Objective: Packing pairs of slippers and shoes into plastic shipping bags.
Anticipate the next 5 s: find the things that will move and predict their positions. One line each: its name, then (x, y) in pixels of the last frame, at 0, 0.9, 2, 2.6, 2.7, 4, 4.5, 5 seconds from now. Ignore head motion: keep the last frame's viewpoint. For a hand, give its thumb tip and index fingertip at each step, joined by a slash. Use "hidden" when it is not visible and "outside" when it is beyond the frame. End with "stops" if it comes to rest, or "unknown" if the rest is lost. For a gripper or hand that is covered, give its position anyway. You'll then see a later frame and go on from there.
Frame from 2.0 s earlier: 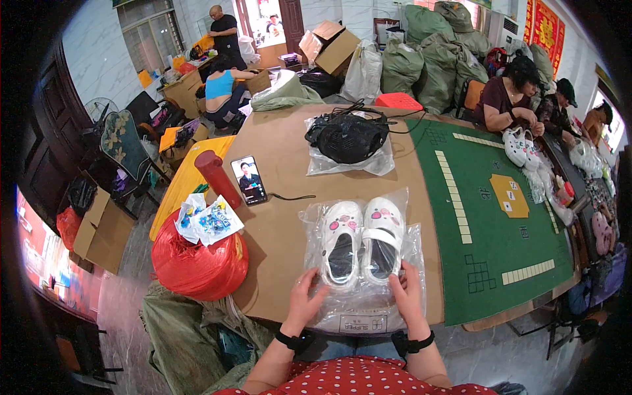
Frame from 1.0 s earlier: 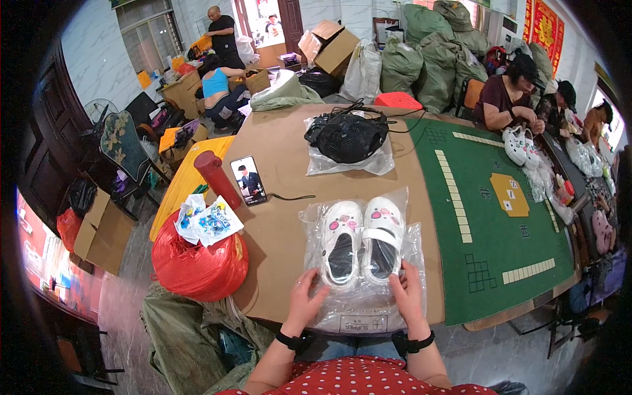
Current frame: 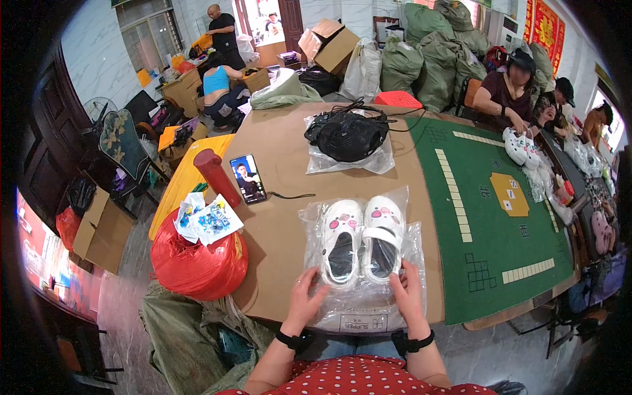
bagged pair of white clogs with pink charms: (362, 241) (362, 241) (360, 242) (349, 252) (345, 253) (338, 265) (335, 268) (335, 262)
pair of white clogs with red and green charms: (519, 146) (519, 146) (519, 146) (519, 146) (519, 146) (519, 146) (519, 146) (463, 158)
right hand: (392, 278)/(400, 261) (390, 278)/(400, 263) (384, 275)/(394, 259) (379, 297)/(390, 274) (371, 304)/(382, 277) (443, 236)/(452, 220) (463, 163)/(477, 149) (452, 160)/(467, 148)

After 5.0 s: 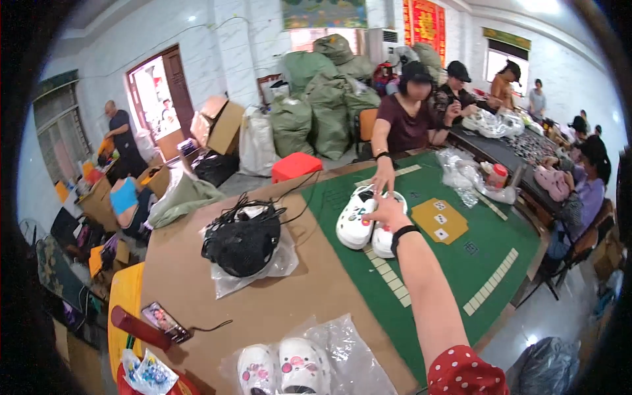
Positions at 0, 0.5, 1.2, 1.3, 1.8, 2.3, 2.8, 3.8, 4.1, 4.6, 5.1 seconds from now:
bagged pair of white clogs with pink charms: (283, 371) (286, 378) (286, 376) (287, 377) (286, 379) (285, 384) outside (296, 378) stops
pair of white clogs with red and green charms: (371, 221) (387, 245) (403, 304) (403, 302) (404, 312) stops
left hand: (251, 369)/(246, 358) (260, 393)/(252, 381) outside/(253, 393) outside/(254, 393) outside outside/(250, 394) outside outside outside outside outside
right hand: (363, 219)/(376, 196) (384, 236)/(390, 236) (413, 285)/(409, 279) (412, 289)/(414, 277) (373, 371)/(376, 347) (331, 390)/(334, 363) outside/(323, 383) (339, 393)/(350, 356) (340, 394)/(351, 358) (340, 394)/(350, 360) outside/(355, 362)

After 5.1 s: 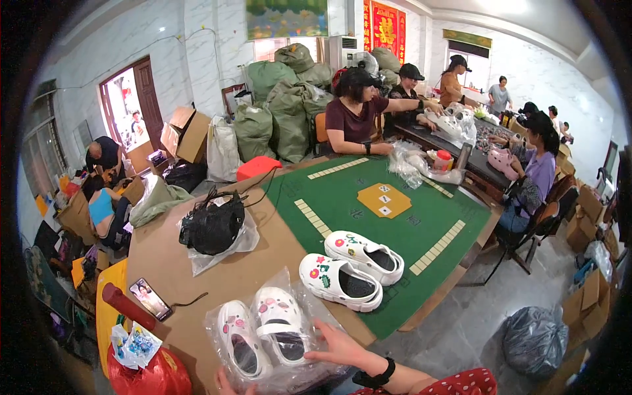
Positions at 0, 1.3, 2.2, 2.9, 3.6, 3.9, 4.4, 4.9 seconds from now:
clear plastic slipper bag: hidden (427, 135) (427, 135) (427, 135) (340, 206) (342, 204) (219, 287) (197, 358)
left hand: (256, 386)/(222, 368) (255, 376)/(236, 363) (256, 380)/(236, 367) (256, 382)/(241, 371) (260, 382)/(244, 373) (263, 381)/(246, 372) (256, 392)/(222, 369) (234, 383)/(224, 372)
right hand: (306, 355)/(316, 320) (306, 359)/(306, 331) (304, 361)/(310, 332) (365, 253)/(365, 240) (371, 228)/(363, 221) (366, 222)/(362, 216) (300, 293)/(285, 257) outside

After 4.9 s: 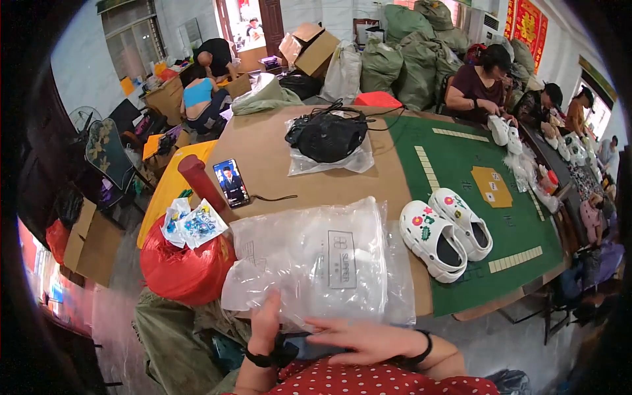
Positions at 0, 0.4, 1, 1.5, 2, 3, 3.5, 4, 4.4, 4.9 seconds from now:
bagged pair of white clogs with pink charms: (338, 252) (338, 252) (338, 252) (338, 252) (338, 252) (343, 253) (346, 253) (328, 267) (166, 322) (192, 355)
clear plastic slipper bag: (306, 261) (310, 277) (331, 271) (329, 284) (401, 273) (439, 238) (442, 240) (442, 238) (429, 240) (428, 239)
left hand: (283, 295)/(277, 281) (270, 314)/(261, 284) (243, 270)/(247, 255) (247, 263)/(257, 253) (271, 277)/(277, 269) (355, 264)/(332, 262) (351, 257)/(334, 261) (317, 281)/(306, 282) (168, 339)/(166, 342) (192, 357)/(185, 363)
right hand: (335, 360)/(314, 332) (394, 266)/(413, 227) (395, 292)/(403, 274) (416, 288)/(405, 280) (470, 281)/(469, 270) (482, 280)/(476, 269) (479, 280)/(472, 271) (479, 281)/(477, 272) (468, 273)/(475, 261) (480, 265)/(475, 257)

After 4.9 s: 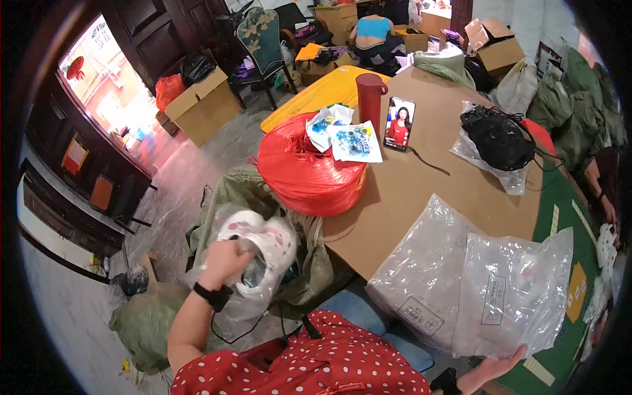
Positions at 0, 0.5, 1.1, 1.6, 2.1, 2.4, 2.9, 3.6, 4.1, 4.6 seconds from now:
bagged pair of white clogs with pink charms: (253, 252) (268, 240) (279, 233) stops
clear plastic slipper bag: (512, 294) (507, 301) (477, 284) (467, 265) (455, 254) (458, 243) (460, 249) stops
clear plastic slipper bag: hidden hidden hidden hidden hidden hidden hidden (562, 186) (582, 180) (512, 316)
left hand: (248, 253)/(237, 253) (278, 226)/(275, 224) (364, 262)/(373, 228) (392, 247)/(396, 224) (391, 265)/(397, 235) (402, 262)/(409, 226) (395, 270)/(402, 237) (394, 278)/(405, 254) (392, 276)/(409, 261) (396, 264)/(412, 235)
right hand: (524, 350)/(525, 340) (516, 360)/(518, 348) (507, 319)/(509, 296) (503, 306)/(512, 292) (456, 316)/(496, 300) (463, 297)/(498, 280) (538, 278)/(551, 262) (545, 233)/(549, 226) (599, 195)/(600, 184) (553, 263)/(547, 241)

